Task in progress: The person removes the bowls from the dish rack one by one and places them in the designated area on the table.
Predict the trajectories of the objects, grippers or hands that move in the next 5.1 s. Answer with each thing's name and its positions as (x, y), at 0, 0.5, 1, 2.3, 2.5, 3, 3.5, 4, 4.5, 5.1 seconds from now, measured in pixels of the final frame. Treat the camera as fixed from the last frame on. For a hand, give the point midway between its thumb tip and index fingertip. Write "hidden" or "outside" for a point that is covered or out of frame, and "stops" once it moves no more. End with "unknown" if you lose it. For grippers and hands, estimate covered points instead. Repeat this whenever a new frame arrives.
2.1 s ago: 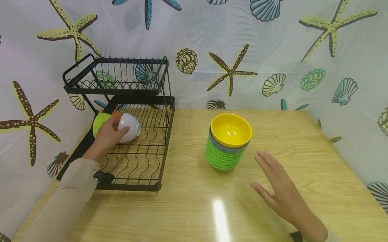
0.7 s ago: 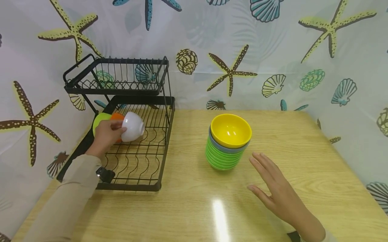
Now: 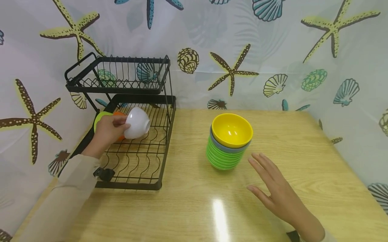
white bowl: (137, 123) (141, 127) (154, 140) (199, 169) (204, 172) (211, 175) (213, 178) (213, 179) (210, 179) (218, 163)
left hand: (134, 122) (137, 127) (148, 140) (185, 177) (188, 181) (197, 183) (198, 186) (197, 190) (195, 189) (177, 162)
right hand: (248, 170) (247, 170) (245, 170) (231, 177) (229, 179) (228, 184) (229, 187) (231, 190) (229, 188) (235, 176)

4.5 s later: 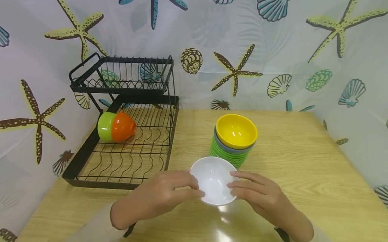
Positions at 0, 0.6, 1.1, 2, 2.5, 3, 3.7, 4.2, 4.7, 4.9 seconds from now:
white bowl: (215, 181) (223, 164) (236, 132) (238, 127) stops
left hand: (200, 190) (181, 163) (177, 163) (175, 165) (174, 166) (175, 166) (172, 151) (158, 129) (141, 114) (134, 116)
right hand: (233, 190) (240, 178) (249, 150) (249, 140) (249, 139) (246, 140) (254, 163) (254, 175) (252, 179) (252, 179)

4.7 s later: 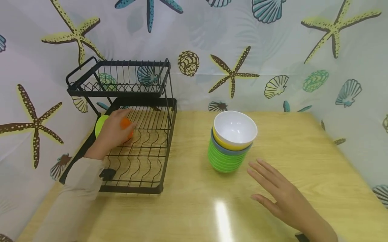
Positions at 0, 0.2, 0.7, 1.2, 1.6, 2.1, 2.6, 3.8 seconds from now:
orange bowl: (125, 128) (125, 128) (121, 130) (122, 130) (123, 130) (128, 128) (131, 126) (147, 137)
left hand: (139, 117) (131, 118) (120, 122) (121, 123) (121, 123) (126, 121) (129, 120) (143, 135)

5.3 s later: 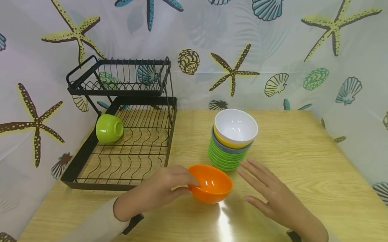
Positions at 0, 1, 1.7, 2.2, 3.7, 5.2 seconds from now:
orange bowl: (210, 183) (221, 188) (223, 185) (227, 177) (237, 123) (238, 123)
left hand: (196, 188) (206, 193) (208, 194) (191, 168) (178, 164) (174, 150)
right hand: (240, 181) (237, 199) (242, 196) (247, 188) (253, 135) (249, 159)

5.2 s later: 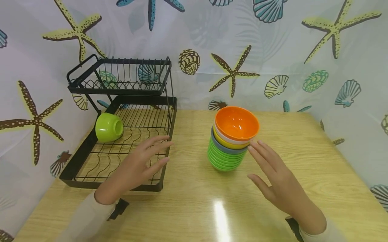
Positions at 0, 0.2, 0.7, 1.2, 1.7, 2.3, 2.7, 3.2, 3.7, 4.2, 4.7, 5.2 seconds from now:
lime green bowl: (109, 128) (109, 128) (109, 128) (109, 128) (111, 127) (110, 127) (112, 126) (113, 126) (118, 125) (125, 125) (133, 129) (145, 134)
left hand: (173, 150) (169, 144) (139, 116) (115, 114) (110, 121) (106, 122) (108, 121) (109, 120) (114, 121) (120, 124) (126, 126) (137, 134)
right hand: (248, 160) (249, 167) (247, 176) (247, 176) unknown

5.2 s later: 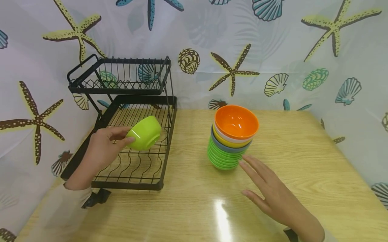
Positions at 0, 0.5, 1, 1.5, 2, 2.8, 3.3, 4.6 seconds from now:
lime green bowl: (144, 133) (161, 147) (187, 169) (204, 178) (214, 179) (215, 177) (227, 160) (237, 119)
left hand: (137, 133) (153, 148) (176, 173) (192, 185) (200, 188) (203, 183) (184, 158) (185, 162)
right hand: (241, 174) (239, 174) (236, 175) (230, 184) (229, 192) (233, 189) (244, 173) (250, 131)

